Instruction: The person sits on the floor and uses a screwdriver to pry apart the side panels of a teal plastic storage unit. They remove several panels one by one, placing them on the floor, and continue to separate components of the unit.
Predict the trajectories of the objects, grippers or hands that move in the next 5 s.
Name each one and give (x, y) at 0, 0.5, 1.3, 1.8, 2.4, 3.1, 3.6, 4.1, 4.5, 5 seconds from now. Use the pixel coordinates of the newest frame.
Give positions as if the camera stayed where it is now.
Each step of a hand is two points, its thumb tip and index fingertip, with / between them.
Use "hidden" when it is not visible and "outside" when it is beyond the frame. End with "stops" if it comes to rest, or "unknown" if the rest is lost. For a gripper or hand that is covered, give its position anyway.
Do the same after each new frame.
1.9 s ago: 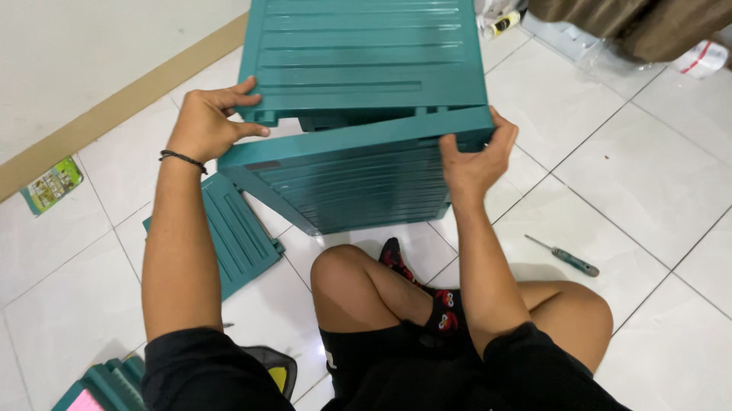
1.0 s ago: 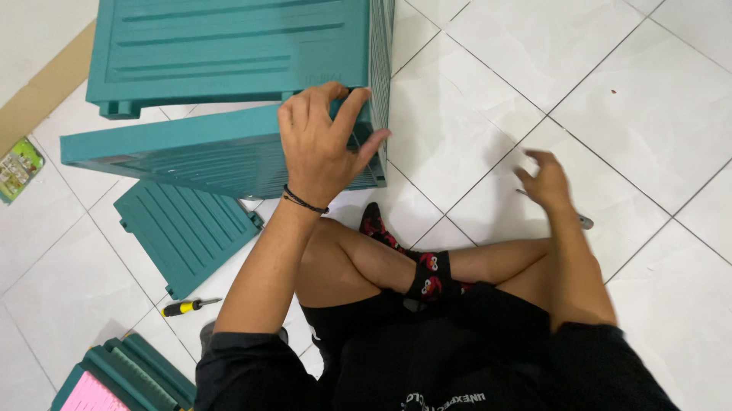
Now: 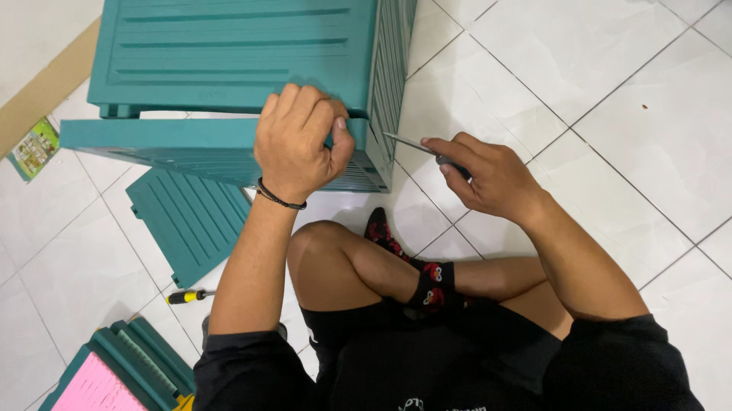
large teal ribbed panel: (223, 148) (220, 141) (221, 144) (217, 141) (215, 137) (211, 143) (225, 131) (209, 139) (208, 139) (212, 127)
green-handled screwdriver: (440, 156) (413, 138) (396, 152) (414, 150) (400, 143) (394, 157) (401, 157) (381, 166) (401, 171) (395, 166)
left hand: (340, 119)/(338, 119) (336, 123)/(342, 117) (346, 138)/(354, 128) (335, 146)/(346, 137) (342, 149)/(352, 138) (366, 158)/(350, 128) (371, 154)/(363, 127) (371, 155)/(363, 115) (352, 155)/(360, 112) (348, 154)/(362, 112)
right hand: (442, 165)/(424, 142) (435, 160)/(419, 136) (413, 175)/(411, 153) (429, 163)/(422, 153) (420, 159)/(414, 152) (412, 169)/(406, 158) (410, 171)/(404, 167) (388, 177)/(389, 171) (410, 180)/(406, 175) (402, 177)/(399, 173)

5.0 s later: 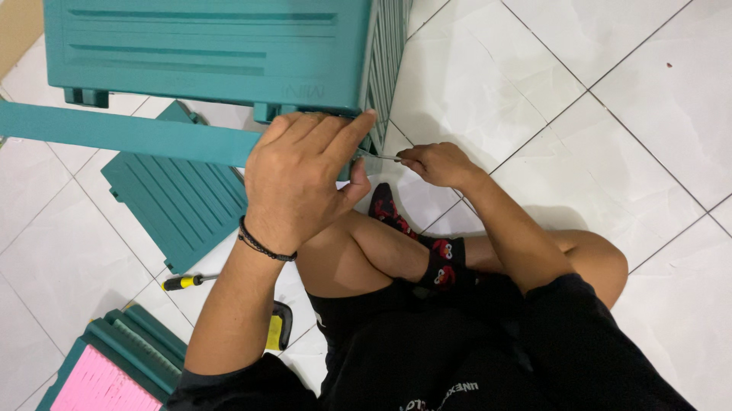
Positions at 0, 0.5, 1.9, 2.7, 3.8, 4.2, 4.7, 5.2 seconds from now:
large teal ribbed panel: (189, 140) (178, 150) (153, 123) (152, 123) (136, 103) (138, 104) (123, 116) (127, 126)
green-handled screwdriver: (400, 160) (390, 168) (377, 145) (389, 172) (376, 158) (369, 171) (372, 186) (347, 174)
left hand: (355, 160)/(371, 113) (353, 164)/(358, 118) (331, 165)/(334, 160) (322, 134)/(300, 139) (302, 142)/(276, 141) (296, 142)/(271, 139) (287, 141)/(261, 144) (285, 146)/(260, 154)
right hand: (404, 163)/(400, 158) (394, 172)/(392, 167) (384, 151)/(385, 148) (388, 173)/(389, 171) (379, 161)/(379, 161) (372, 177)/(370, 173) (358, 177)/(349, 178) (342, 184)/(336, 184)

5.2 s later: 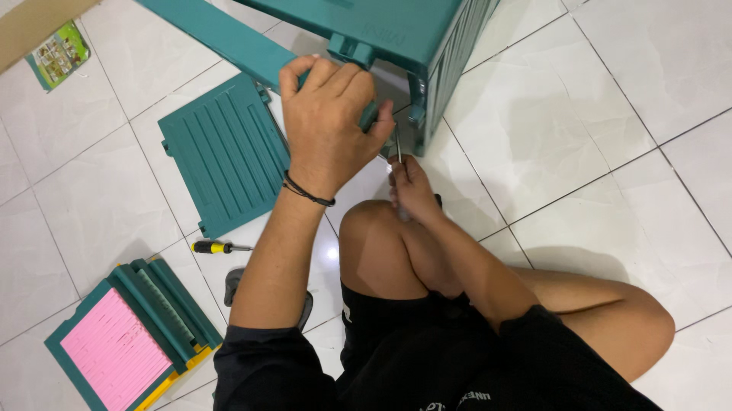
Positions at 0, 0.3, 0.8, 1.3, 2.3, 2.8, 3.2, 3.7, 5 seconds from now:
large teal ribbed panel: (252, 51) (233, 62) (219, 131) (170, 171) (165, 198) (172, 198) (111, 193) (391, 5) outside
green-handled screwdriver: (399, 158) (438, 182) (495, 188) (496, 190) (494, 192) (495, 194) (504, 183) (515, 169) (515, 169)
left hand: (386, 104)/(366, 105) (366, 120)/(337, 128) (219, 145)/(198, 169) (5, 251)/(33, 275) (111, 298)/(104, 299) (134, 307)/(136, 305) (89, 355)/(71, 361) (74, 216)/(38, 164) (702, 128)/(690, 107)
right hand: (395, 165)/(388, 165) (438, 190)/(431, 188) (487, 194)/(487, 191) (485, 194)/(486, 194) (483, 199)/(495, 185) (486, 198)/(500, 182) (495, 165)/(497, 149) outside outside

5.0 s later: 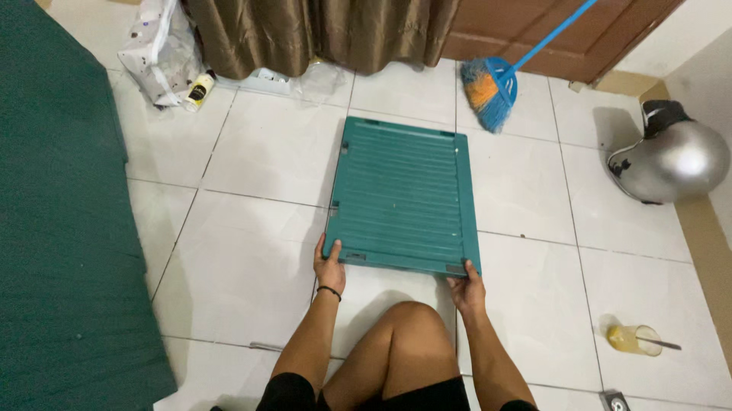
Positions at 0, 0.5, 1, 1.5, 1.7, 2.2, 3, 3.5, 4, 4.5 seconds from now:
large teal ribbed panel: (403, 194) (395, 195) (389, 199) (345, 264) stops
green-handled screwdriver: (265, 346) (265, 346) (265, 346) (265, 346) (265, 346) (265, 346) (287, 356) (271, 354) outside outside
teal plastic storage unit: (63, 217) (63, 217) (63, 217) (63, 217) (63, 217) (63, 217) (63, 217) (63, 217) (63, 217) outside
left hand: (339, 241)/(326, 230) (335, 244)/(322, 232) (316, 266)/(299, 250) outside outside outside outside outside outside outside
right hand: (469, 256)/(462, 254) (451, 255)/(458, 258) (436, 246)/(456, 241) (187, 368)/(178, 348) outside outside (289, 369)/(293, 335) (264, 377)/(275, 352) outside outside

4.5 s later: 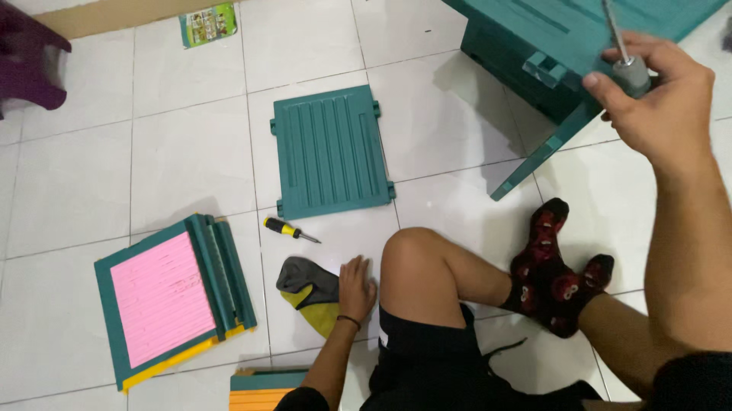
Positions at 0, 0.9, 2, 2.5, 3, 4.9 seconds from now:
green-handled screwdriver: (628, 69) outside (667, 84) (709, 42) (698, 6) outside
teal plastic storage unit: (572, 69) outside (678, 6) outside outside (688, 6)
teal ribbed side panel with tabs: (583, 23) outside outside outside outside outside
left hand: (370, 282)/(365, 260) (361, 206)/(349, 195) (484, 29)/(475, 32) (465, 35)/(457, 39) (468, 40)/(462, 37) (463, 52)/(458, 46)
right hand: (598, 85)/(619, 63) outside (666, 99)/(682, 63) (704, 57)/(724, 20) (694, 16)/outside outside

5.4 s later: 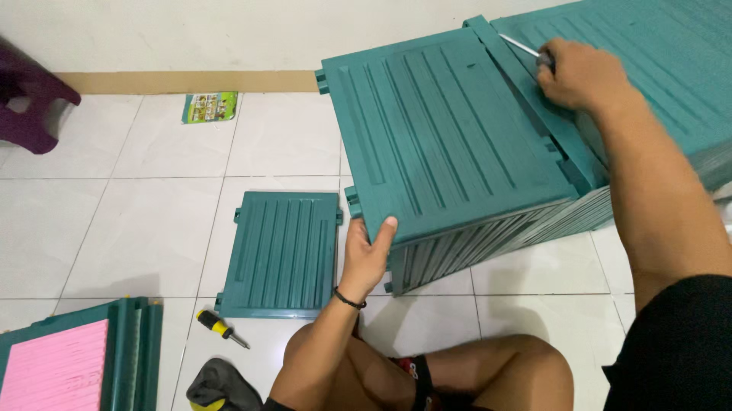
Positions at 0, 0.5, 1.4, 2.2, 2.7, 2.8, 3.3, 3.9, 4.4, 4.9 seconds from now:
green-handled screwdriver: (540, 56) (589, 108) (540, 74) (494, 21) (479, 36) (485, 34) (501, 49) (601, 139) (577, 251) (582, 341)
teal plastic storage unit: (606, 166) (611, 194) (576, 163) stops
teal ribbed side panel with tabs: (448, 131) (420, 127) (398, 126) (396, 125) (395, 128) (395, 127) (379, 132) (380, 117) (257, 188) (205, 225)
left hand: (392, 220)/(390, 209) (346, 205)/(345, 199) (333, 131)/(284, 122) (341, 129)/(313, 136) (334, 128)/(313, 138) (329, 128)/(312, 140) (305, 131)/(287, 139) (281, 147)/(291, 148) (151, 232)/(160, 220) (147, 267)/(144, 263)
right hand: (543, 69)/(545, 53) (594, 124)/(599, 111) (549, 84)/(544, 70) (521, 13)/(512, 11) (493, 28)/(499, 27) (497, 34)/(494, 27) (513, 54)/(507, 42) (599, 152)/(613, 139) (578, 268)/(576, 261) (587, 350)/(578, 344)

